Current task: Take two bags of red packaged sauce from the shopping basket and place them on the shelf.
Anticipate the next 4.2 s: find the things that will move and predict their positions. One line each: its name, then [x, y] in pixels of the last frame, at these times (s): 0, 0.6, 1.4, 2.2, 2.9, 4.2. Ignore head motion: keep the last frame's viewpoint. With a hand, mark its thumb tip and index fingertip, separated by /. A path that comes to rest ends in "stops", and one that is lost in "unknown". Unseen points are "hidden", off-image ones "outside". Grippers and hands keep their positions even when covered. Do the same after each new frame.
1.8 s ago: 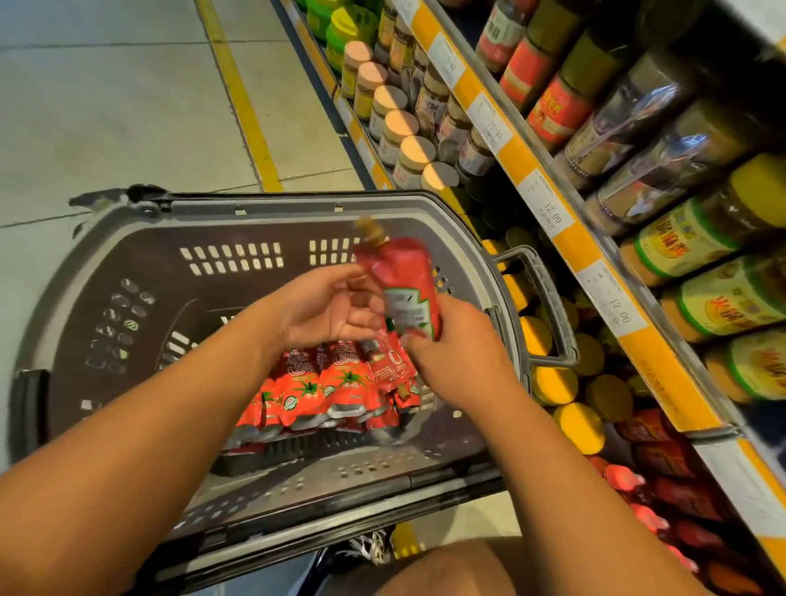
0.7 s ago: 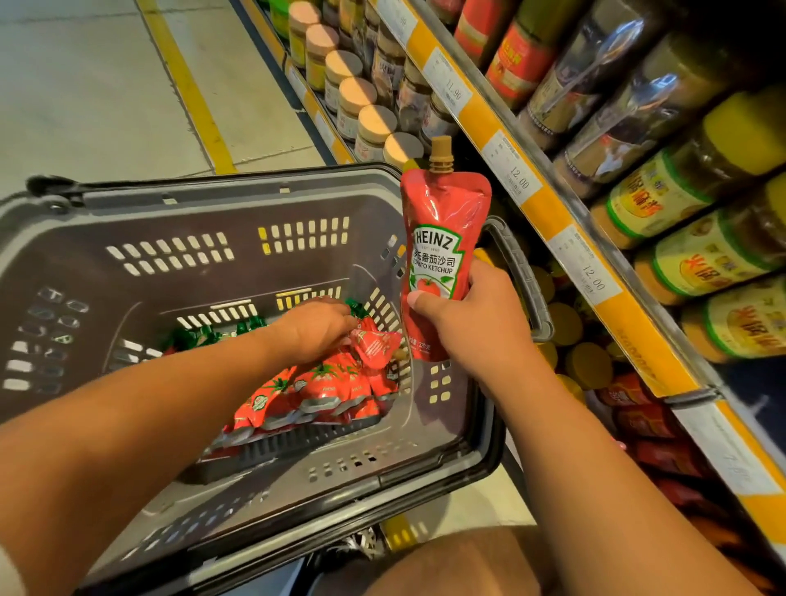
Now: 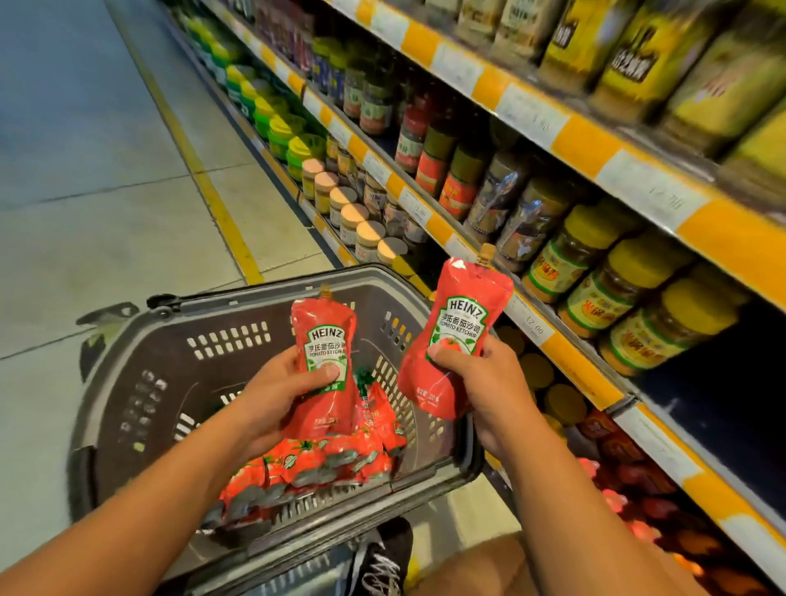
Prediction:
red Heinz ketchup pouch: [454, 334] [535, 412] outside outside outside outside
red Heinz ketchup pouch: [323, 365] [375, 429] outside outside outside outside
left hand: [339, 374]/[340, 353] [407, 424]/[391, 383] outside outside outside outside
right hand: [428, 352]/[437, 334] [513, 401]/[511, 387] outside outside outside outside

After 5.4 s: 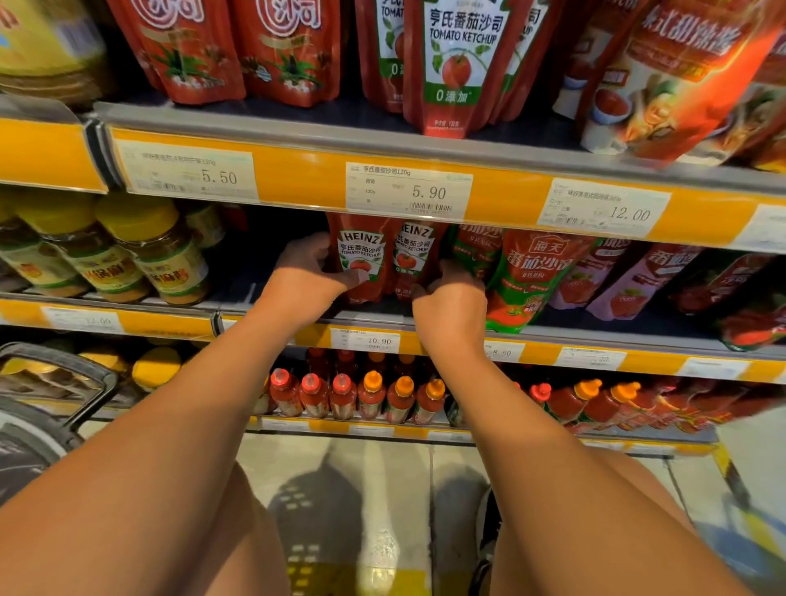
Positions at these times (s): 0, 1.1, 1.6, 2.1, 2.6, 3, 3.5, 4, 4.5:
red Heinz ketchup pouch: [414, 256] [417, 262] [418, 265] [415, 257] [413, 256] [413, 257] [410, 264] [410, 276] [410, 276]
red Heinz ketchup pouch: [361, 256] [350, 218] [367, 217] [375, 207] hidden hidden hidden hidden hidden
left hand: [367, 276]/[361, 248] [392, 293]/[383, 274] [332, 245]/[336, 231] [350, 217]/[356, 209] [361, 218]/[365, 212] [356, 208]/[359, 203] [348, 230]/[350, 211] [298, 309]/[310, 298] outside
right hand: [420, 290]/[428, 276] [418, 292]/[429, 296] [418, 293]/[426, 287] [417, 290]/[426, 299] [411, 291]/[425, 299] [414, 289]/[427, 302] [413, 295]/[426, 286] [415, 327]/[427, 314] [42, 482]/[59, 422]

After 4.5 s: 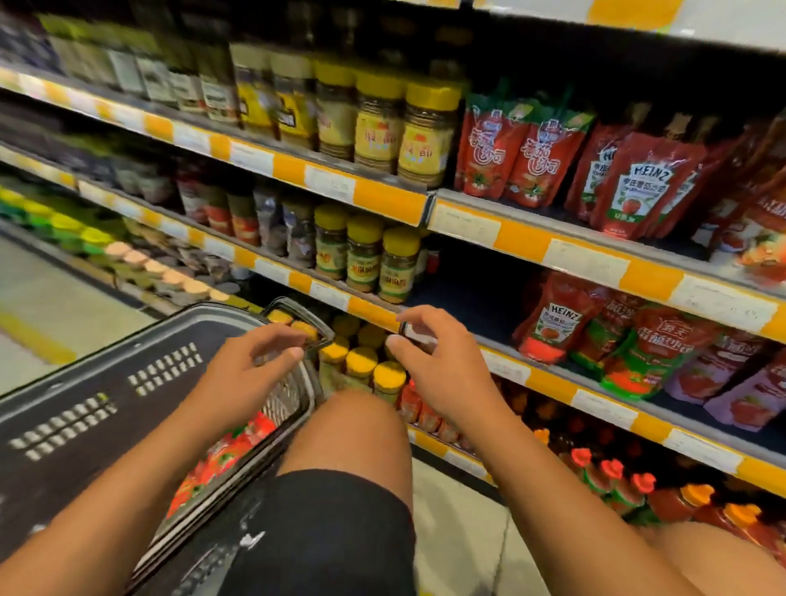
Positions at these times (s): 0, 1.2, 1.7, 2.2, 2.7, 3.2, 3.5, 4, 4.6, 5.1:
red sauce pouch with green top: hidden hidden hidden [187, 412] [217, 399] [217, 392] [206, 385] [206, 340] [282, 329] [431, 328]
red sauce pouch with green top: hidden hidden hidden hidden [213, 460] [206, 473] [179, 452] [129, 412] [166, 358] [325, 322]
left hand: [299, 351]/[308, 338] [172, 496]/[168, 491] [180, 489]/[162, 491] [183, 424]/[188, 410] [220, 457]/[208, 470] [220, 477]/[199, 483] [187, 463]/[176, 453] [127, 412]/[130, 401] [165, 354]/[166, 340] [325, 306]/[325, 311]
right hand: [391, 333]/[395, 314] [194, 438]/[207, 418] [195, 446]/[201, 432] [162, 435]/[183, 424] [206, 419]/[215, 409] [205, 416]/[213, 405] [208, 408]/[204, 391] [193, 376]/[197, 354] [260, 353]/[276, 323] [430, 326]/[432, 318]

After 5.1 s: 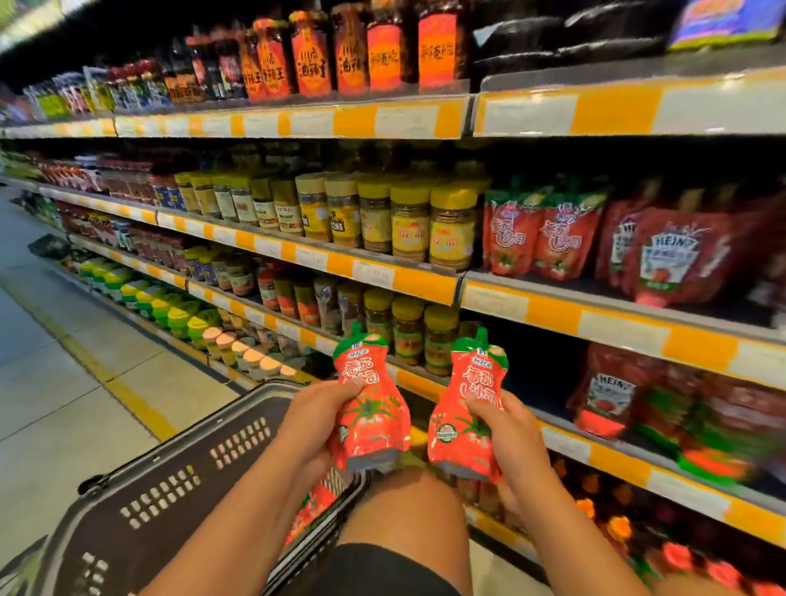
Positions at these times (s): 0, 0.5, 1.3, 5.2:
red sauce pouch with green top: [469, 406] [537, 398] [539, 357] [524, 332]
red sauce pouch with green top: [367, 403] [476, 379] [497, 346] [500, 324]
left hand: [367, 388]/[368, 392] [475, 376]/[474, 372] [493, 341]/[483, 322] [495, 346]/[502, 343]
right hand: [467, 403]/[469, 395] [534, 401]/[537, 392] [536, 362]/[560, 338] [510, 354]/[507, 352]

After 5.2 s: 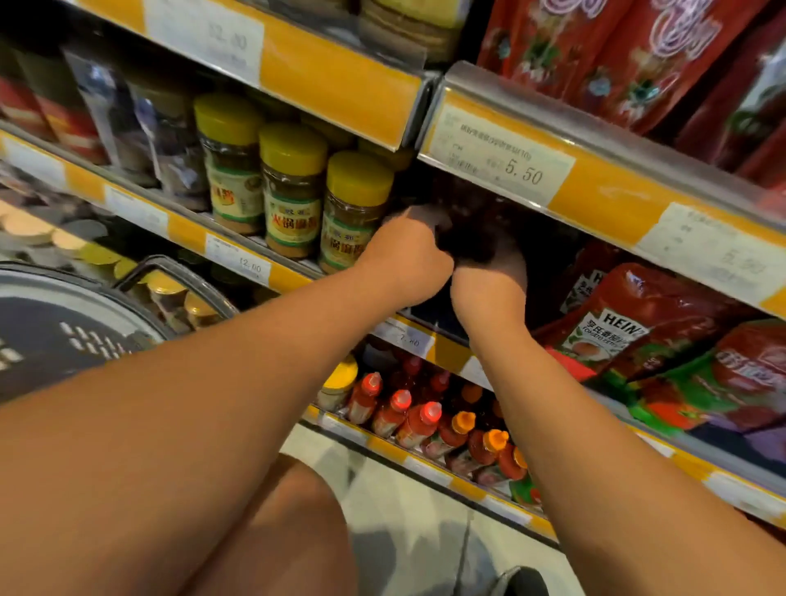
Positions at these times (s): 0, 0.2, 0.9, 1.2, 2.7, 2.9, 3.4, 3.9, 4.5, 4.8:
left hand: [443, 243]/[447, 238] [406, 277]/[415, 245] outside outside outside outside outside outside outside outside
right hand: [459, 256]/[455, 252] [429, 291]/[446, 254] outside outside outside outside outside outside outside outside

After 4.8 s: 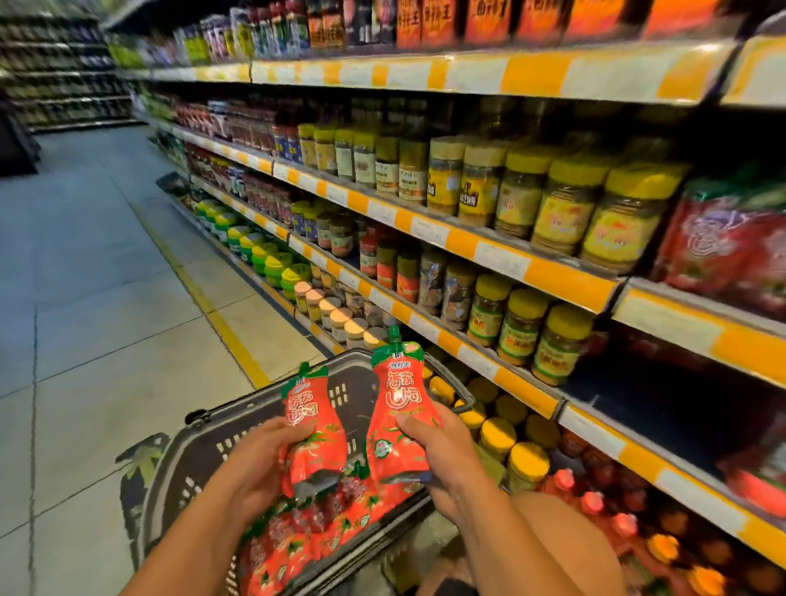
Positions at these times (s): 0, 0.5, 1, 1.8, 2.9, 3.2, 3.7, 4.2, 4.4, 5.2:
red sauce pouch with green top: [400, 412] [536, 419] [691, 482] [709, 426] [708, 399] [709, 399] [708, 395] [719, 381] [725, 374] [721, 359]
red sauce pouch with green top: [312, 430] [400, 405] [562, 440] [636, 396] [648, 379] [645, 378] [645, 375] [662, 359] [668, 355] [664, 340]
left hand: [320, 433]/[314, 430] [401, 403]/[400, 393] [557, 417]/[544, 420] [629, 392]/[627, 385] [633, 381]/[623, 364] [629, 390]/[604, 366] [634, 398]/[611, 376] [646, 382]/[621, 363] [645, 369]/[630, 351] [643, 350]/[635, 334]
right hand: [393, 422]/[399, 408] [519, 424]/[516, 404] [677, 461]/[670, 455] [707, 428]/[709, 426] [707, 420]/[763, 395] [681, 428]/[738, 402] [674, 428]/[682, 425] [682, 428]/[688, 423] [677, 414]/[679, 416] [672, 404]/[674, 386]

